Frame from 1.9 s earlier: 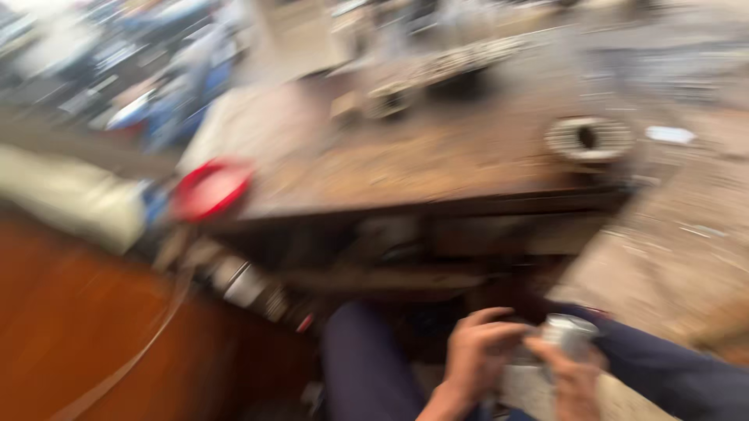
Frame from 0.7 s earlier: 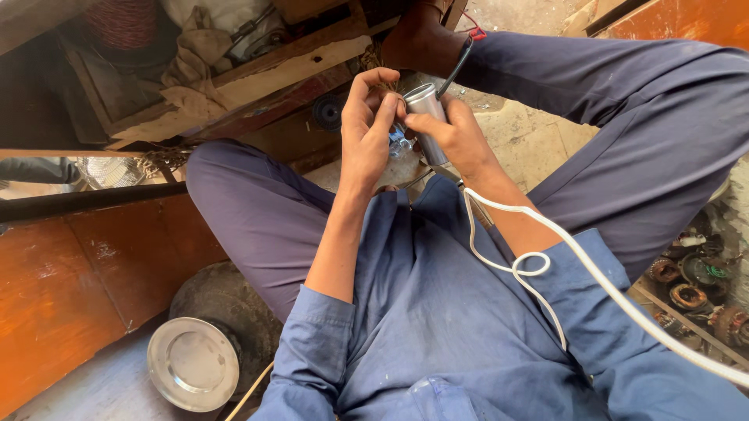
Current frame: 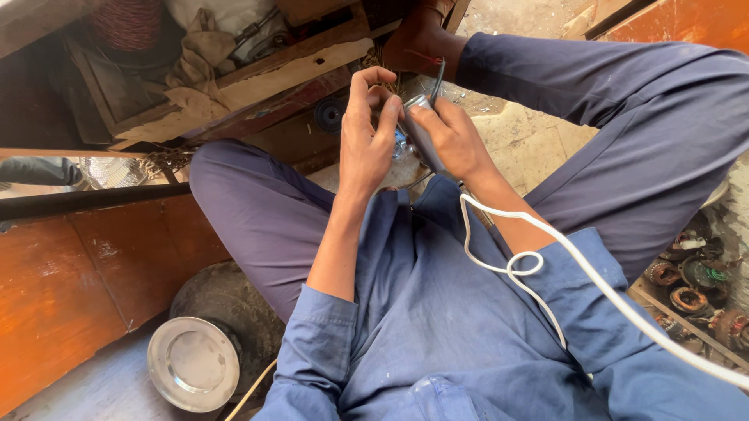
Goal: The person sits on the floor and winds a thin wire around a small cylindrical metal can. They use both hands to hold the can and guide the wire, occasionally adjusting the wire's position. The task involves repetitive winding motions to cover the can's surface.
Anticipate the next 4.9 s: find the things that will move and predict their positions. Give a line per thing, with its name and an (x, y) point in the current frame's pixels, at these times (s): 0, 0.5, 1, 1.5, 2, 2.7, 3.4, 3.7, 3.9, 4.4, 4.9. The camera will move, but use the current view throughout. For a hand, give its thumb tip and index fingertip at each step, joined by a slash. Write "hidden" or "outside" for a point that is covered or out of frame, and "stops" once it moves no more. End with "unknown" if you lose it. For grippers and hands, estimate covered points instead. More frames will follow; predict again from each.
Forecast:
small silver cylindrical can with cable lead: (426, 132) (426, 144) (421, 146) (422, 137) (422, 134) (423, 136) (439, 124) (444, 122) (431, 131) (414, 161) (416, 155)
left hand: (395, 100)/(390, 79) (396, 109)/(398, 86) (398, 111)/(401, 86) (394, 115)/(389, 100) (395, 108)/(386, 98) (400, 112)/(396, 103) (408, 116)/(393, 102) (416, 111)/(399, 100) (402, 106)/(385, 92) (400, 122)/(380, 96) (400, 116)/(380, 95)
right hand: (418, 107)/(410, 120) (408, 115)/(408, 136) (410, 114)/(416, 144) (408, 120)/(406, 122) (403, 125)/(418, 122) (409, 120)/(419, 131) (440, 99)/(424, 111) (452, 92)/(429, 105) (446, 104)/(416, 119) (409, 165)/(401, 156) (400, 169)/(409, 155)

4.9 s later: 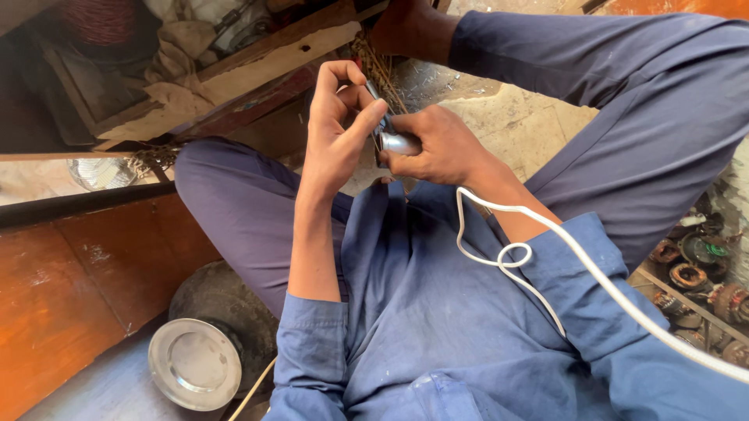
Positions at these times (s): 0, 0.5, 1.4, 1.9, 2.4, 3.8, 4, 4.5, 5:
small silver cylindrical can with cable lead: (404, 145) (431, 107) (419, 124) (407, 141) (420, 122) (425, 108) (417, 118) (442, 95) (437, 101)
thin yellowish wire loop: hidden hidden hidden (384, 139) hidden (403, 107) (385, 111) (397, 58) (391, 81)
left hand: (383, 104)/(361, 83) (367, 87)/(354, 59) (391, 99)/(372, 51) (393, 95)/(382, 70) (396, 90)/(387, 70) (383, 100)/(383, 84) (374, 94)/(381, 97) (347, 89)/(363, 87) (363, 80)/(373, 105)
right hand: (386, 160)/(397, 145) (423, 76)/(417, 101) (412, 102)/(401, 114) (398, 141)/(398, 139) (425, 118)/(403, 111) (427, 88)/(411, 87) (422, 97)/(400, 99) (467, 47)/(418, 71) (453, 51)/(411, 81)

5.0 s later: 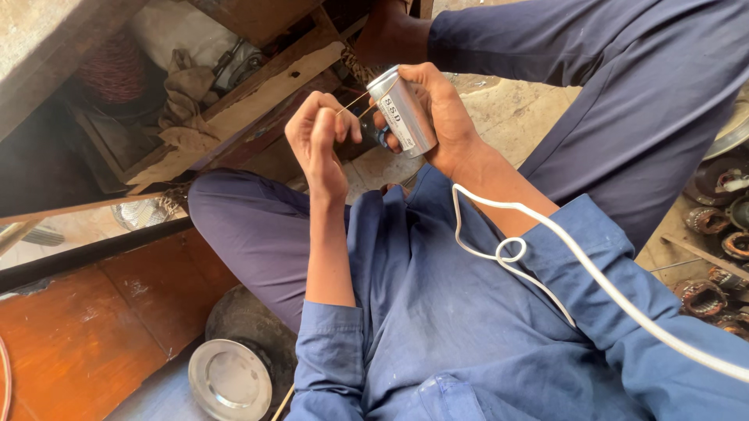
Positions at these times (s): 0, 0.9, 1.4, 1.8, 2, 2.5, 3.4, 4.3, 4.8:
small silver cylindrical can with cable lead: (403, 112) (407, 109) (415, 94) (430, 101) (450, 112) (445, 149) (429, 165) (409, 167) (411, 166)
thin yellowish wire loop: (353, 102) (371, 93) (383, 92) (392, 99) (408, 112) (411, 151) (397, 162) (381, 169) (392, 163)
left hand: (322, 106)/(339, 126) (413, 135)/(386, 111) (420, 140)/(396, 94) (415, 144)/(402, 120) (425, 156)/(416, 140) (417, 209)/(415, 182) (401, 227)/(405, 198) (396, 233)/(408, 194) (400, 224)/(410, 196)
right hand: (408, 63)/(377, 97) (407, 70)/(391, 92) (393, 99)/(416, 78) (415, 106)/(426, 98) (432, 122)/(439, 117) (436, 166)/(450, 164) (428, 185)/(434, 173) (401, 180)/(401, 170) (394, 184)/(419, 167)

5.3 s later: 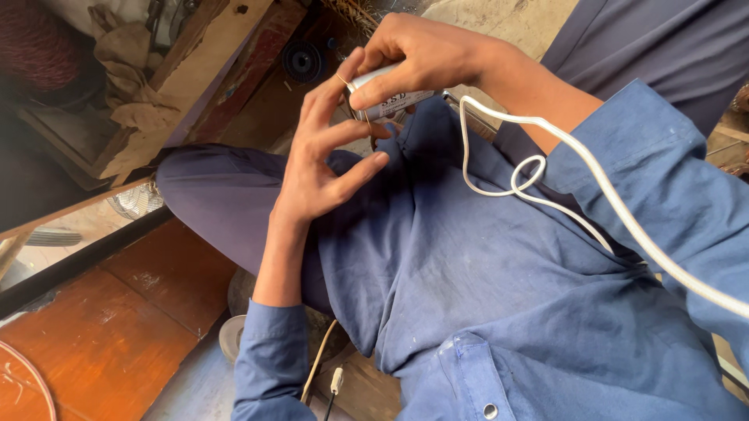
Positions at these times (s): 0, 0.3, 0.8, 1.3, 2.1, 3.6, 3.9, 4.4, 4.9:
small silver cylindrical can with cable lead: (390, 91) (377, 90) (361, 94) (368, 95) (368, 64) (379, 28) (376, 24) (391, 41) (381, 39)
thin yellowish wire loop: (352, 94) (340, 87) (324, 79) (335, 81) hidden hidden hidden hidden hidden
left hand: (384, 162)/(389, 134) (374, 154)/(371, 139) (361, 134)/(327, 138) (368, 142)/(342, 139) (345, 122)/(344, 114) (368, 117)/(355, 82) (364, 113)/(352, 71) (365, 112)/(356, 63) (351, 98)/(343, 61)
right hand: (356, 106)/(364, 104) (344, 101)/(348, 99) (328, 103)/(327, 84) (329, 104)/(369, 93) (344, 97)/(355, 66) (343, 35)/(384, 37) (335, 36)/(377, 23) (341, 13)/(352, 41) outside/(344, 40)

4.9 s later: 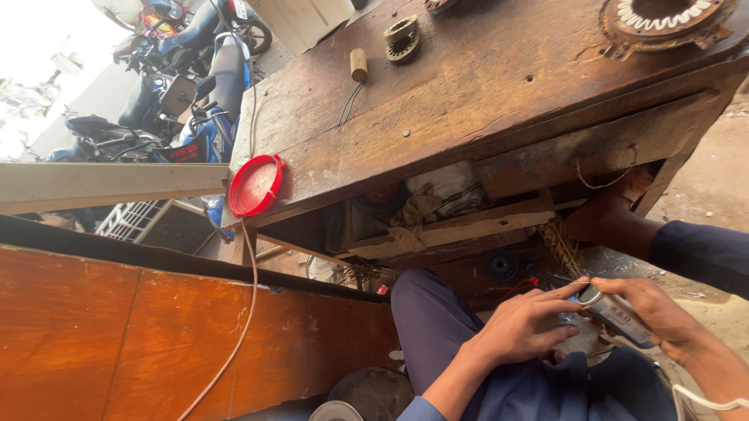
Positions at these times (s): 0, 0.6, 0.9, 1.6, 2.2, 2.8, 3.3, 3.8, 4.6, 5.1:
small silver cylindrical can with cable lead: (616, 316) (609, 316) (608, 328) (596, 339) (597, 350) (606, 320) (613, 296) (622, 308) (617, 319) (607, 314)
left hand: (575, 337)/(581, 312) (565, 322)/(568, 312) (557, 332)/(561, 324) (570, 357)/(567, 337) (573, 363)/(561, 349) (595, 332)/(582, 324) (597, 341)/(586, 292) (613, 339)/(612, 300) (567, 333)/(594, 317) (555, 303)/(583, 312)
right hand: (592, 272)/(582, 298) (575, 274)/(575, 305) (562, 289)/(577, 327) (545, 335)/(535, 292) (549, 322)/(576, 327) (555, 323)/(578, 329) (587, 286)/(616, 304) (600, 269)/(620, 304) (611, 279)/(583, 299) (601, 263)/(582, 311)

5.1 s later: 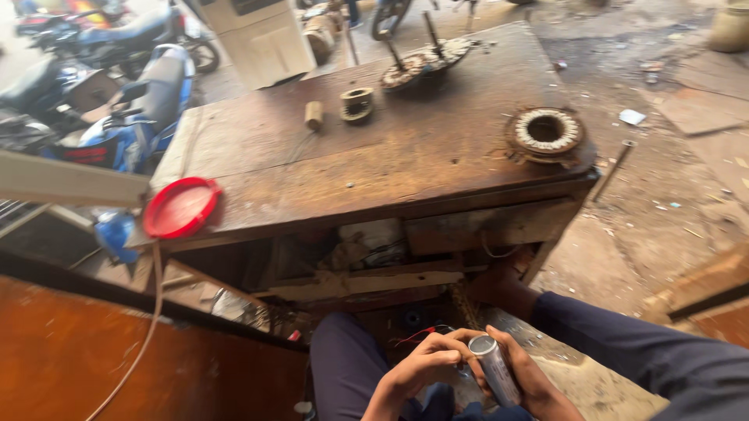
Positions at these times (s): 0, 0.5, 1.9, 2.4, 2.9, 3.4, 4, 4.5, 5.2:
small silver cylindrical can with cable lead: (494, 368) (491, 365) (489, 377) (491, 380) (489, 369) (489, 347) (494, 354) (513, 350) (498, 345)
left hand: (456, 356)/(476, 365) (445, 346)/(472, 359) (482, 394)/(469, 373) (477, 405)/(461, 384) (482, 385)/(477, 364) (469, 362)/(469, 350) (475, 369)/(484, 349) (483, 383)/(475, 374) (498, 365)/(484, 368)
right hand: (492, 324)/(475, 365) (486, 321)/(466, 354) (463, 337)/(453, 346) (458, 342)/(458, 348) (462, 321)/(454, 336) (469, 335)/(485, 348) (487, 318)/(492, 343) (512, 308)/(487, 326) (467, 320)/(478, 346)

